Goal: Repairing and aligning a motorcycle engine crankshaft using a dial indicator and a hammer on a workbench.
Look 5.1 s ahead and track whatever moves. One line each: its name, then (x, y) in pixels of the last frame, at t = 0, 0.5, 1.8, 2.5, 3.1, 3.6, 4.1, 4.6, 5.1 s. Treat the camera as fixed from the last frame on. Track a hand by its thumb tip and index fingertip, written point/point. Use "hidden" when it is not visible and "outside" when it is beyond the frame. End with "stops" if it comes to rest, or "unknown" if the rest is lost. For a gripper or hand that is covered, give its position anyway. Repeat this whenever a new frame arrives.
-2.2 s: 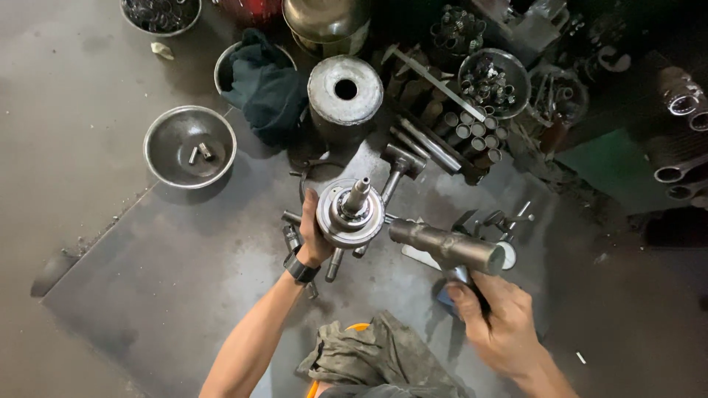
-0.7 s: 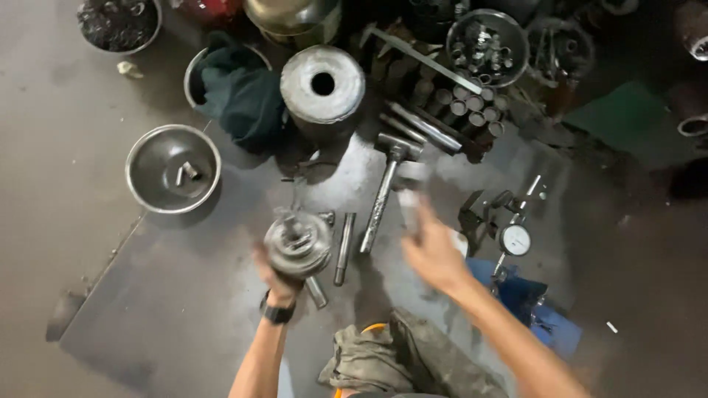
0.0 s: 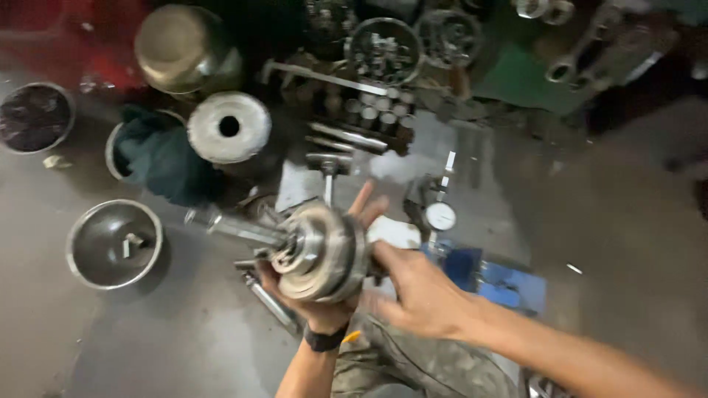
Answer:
steel crankshaft with connecting rod: (317, 253) (538, 257) (461, 271) (457, 280) (459, 282) (457, 284) (458, 281) (458, 277) (468, 280)
left hand: (255, 256)/(336, 204) (488, 268)/(497, 233) (428, 271)/(429, 267) (445, 286)/(435, 271) (445, 288)/(435, 272) (445, 288)/(436, 273) (444, 287)/(434, 270) (428, 272)/(431, 270) (441, 276)/(444, 270)
right hand: (359, 305)/(357, 267) (588, 291)/(582, 265) (500, 285)/(501, 272) (527, 296)/(520, 304) (523, 308)/(523, 293) (522, 304)/(517, 307) (521, 310)/(523, 296) (520, 304)/(521, 290) (470, 245)/(484, 252)

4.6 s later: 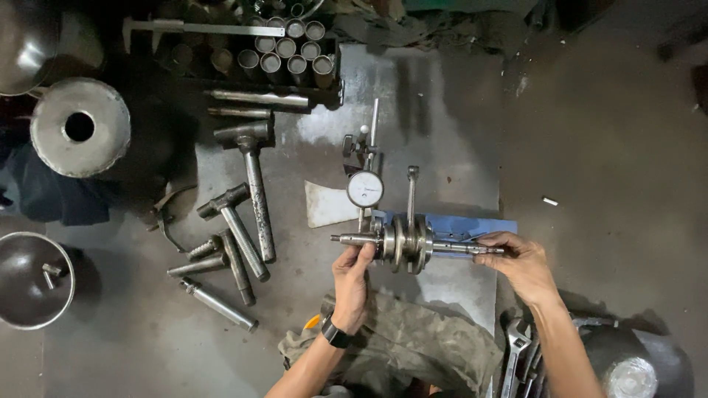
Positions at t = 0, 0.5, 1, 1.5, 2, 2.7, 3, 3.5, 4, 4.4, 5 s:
steel crankshaft with connecting rod: (407, 243) (419, 245) (413, 256) (439, 305) (435, 263) (418, 253) (417, 253) (415, 251) (419, 253) stops
left hand: (369, 247)/(374, 242) (382, 250)/(387, 241) (361, 281)/(360, 264) (418, 233)/(470, 257) (380, 250)/(387, 214) (376, 260)/(379, 259) (376, 259)/(380, 256) (387, 266)/(370, 238) (399, 267)/(386, 242) stops
right hand: (479, 261)/(482, 244) (420, 203)/(440, 205) (392, 197)/(383, 184) (573, 305)/(562, 274) (478, 298)/(480, 267) (459, 267)/(460, 245) (457, 268)/(459, 245) (482, 248)/(471, 254) (472, 262)/(471, 257) (479, 255)/(471, 260) (470, 273)/(471, 252)

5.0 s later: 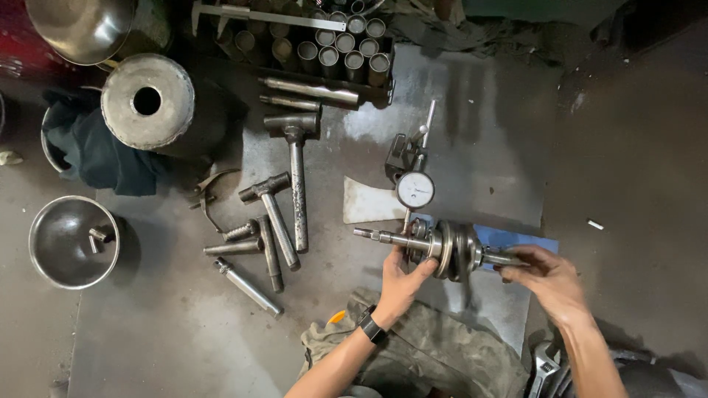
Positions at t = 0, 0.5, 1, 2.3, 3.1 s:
steel crankshaft with connecting rod: (456, 251) (454, 250) (448, 247) (445, 240) (470, 250)
left hand: (433, 262)/(420, 233) (435, 263)/(420, 233) (428, 260)/(416, 235) (419, 258)/(405, 230) (391, 279)/(385, 265)
right hand: (504, 275)/(506, 253) (513, 259)/(507, 261) (510, 250)/(500, 256) (500, 256)/(499, 242) (476, 261)/(476, 247)

